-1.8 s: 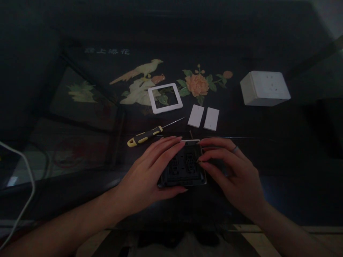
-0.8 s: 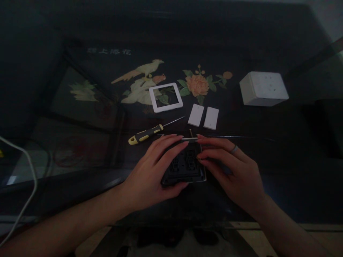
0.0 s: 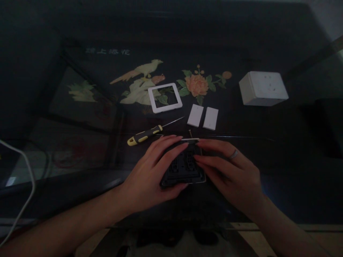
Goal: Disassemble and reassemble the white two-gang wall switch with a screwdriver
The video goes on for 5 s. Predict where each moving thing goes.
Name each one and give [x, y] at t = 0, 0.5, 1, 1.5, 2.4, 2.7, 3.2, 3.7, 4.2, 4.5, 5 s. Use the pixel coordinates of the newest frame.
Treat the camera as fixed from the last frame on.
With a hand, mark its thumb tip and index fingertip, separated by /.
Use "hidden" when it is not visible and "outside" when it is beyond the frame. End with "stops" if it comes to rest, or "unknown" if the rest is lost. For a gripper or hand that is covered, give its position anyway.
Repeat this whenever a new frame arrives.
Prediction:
left hand: [182, 179]/[187, 145] [182, 179]/[186, 145] [185, 181]/[187, 145] [186, 181]/[188, 145] [184, 181]/[186, 145] [184, 188]/[186, 145] [183, 187]/[182, 140] [184, 187]/[184, 140] [184, 185]/[184, 142] [184, 187]/[185, 142] [183, 183]/[187, 144]
right hand: [203, 161]/[196, 161] [200, 160]/[198, 161] [201, 159]/[198, 161] [203, 159]/[198, 160] [202, 159]/[198, 163] [201, 159]/[198, 156] [197, 184]/[191, 140] [198, 181]/[192, 142] [194, 181]/[189, 145] [194, 183]/[189, 146] [202, 171]/[195, 141]

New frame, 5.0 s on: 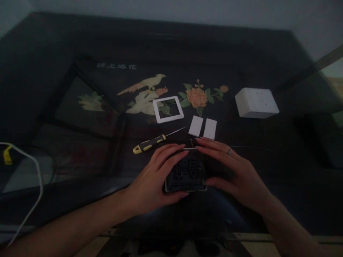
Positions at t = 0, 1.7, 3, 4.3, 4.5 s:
yellow and black screwdriver: [155, 141] hidden hidden [266, 162] [266, 170]
switch base with dark mechanism: [185, 171] [186, 171] [185, 171] [191, 166] [191, 166]
left hand: [185, 191]/[189, 153] [183, 188]/[189, 155] [183, 189]/[189, 156] [188, 183]/[197, 149] [187, 184]/[195, 152]

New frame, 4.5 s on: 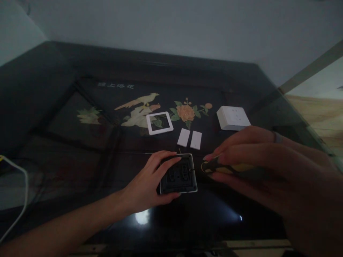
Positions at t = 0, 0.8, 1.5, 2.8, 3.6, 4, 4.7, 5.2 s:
right hand: [216, 175]/[214, 169] [218, 166]/[217, 159] [217, 166]/[217, 158] [213, 173]/[210, 162] [213, 173]/[213, 162] [212, 173]/[211, 162] [215, 173]/[213, 162] [227, 178]/[201, 176]

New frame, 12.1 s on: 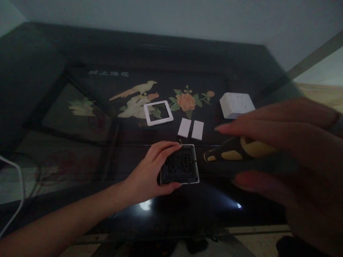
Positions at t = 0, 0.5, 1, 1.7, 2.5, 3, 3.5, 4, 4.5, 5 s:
yellow and black screwdriver: [230, 152] [229, 159] [225, 153] [226, 159] [224, 161] [221, 152] [227, 151] [249, 137] [212, 135] [208, 136]
left hand: [179, 183]/[182, 147] [178, 183]/[182, 147] [177, 182]/[181, 147] [179, 183]/[181, 148] [179, 184]/[180, 148] [178, 182]/[181, 148] [178, 182]/[181, 148] [177, 178]/[180, 147] [165, 153]/[171, 144] [167, 163]/[173, 143]

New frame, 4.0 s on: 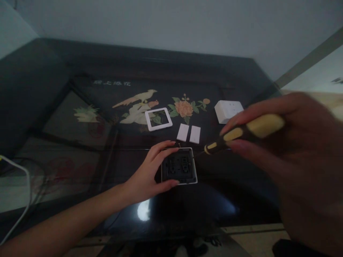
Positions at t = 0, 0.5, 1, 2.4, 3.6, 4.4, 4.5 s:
yellow and black screwdriver: [232, 137] [208, 138] [204, 139] [207, 144] stops
left hand: [176, 178]/[178, 150] [166, 155]/[171, 147] [167, 164]/[172, 146] [169, 183]/[172, 149] [172, 189]/[175, 152] [176, 145]/[179, 144] [176, 146]/[176, 147]
right hand: [222, 135]/[234, 124] [220, 140]/[218, 136] [211, 151]/[204, 145] [204, 152]/[202, 142] [191, 186]/[183, 158] [190, 195]/[185, 157] [190, 193]/[185, 157]

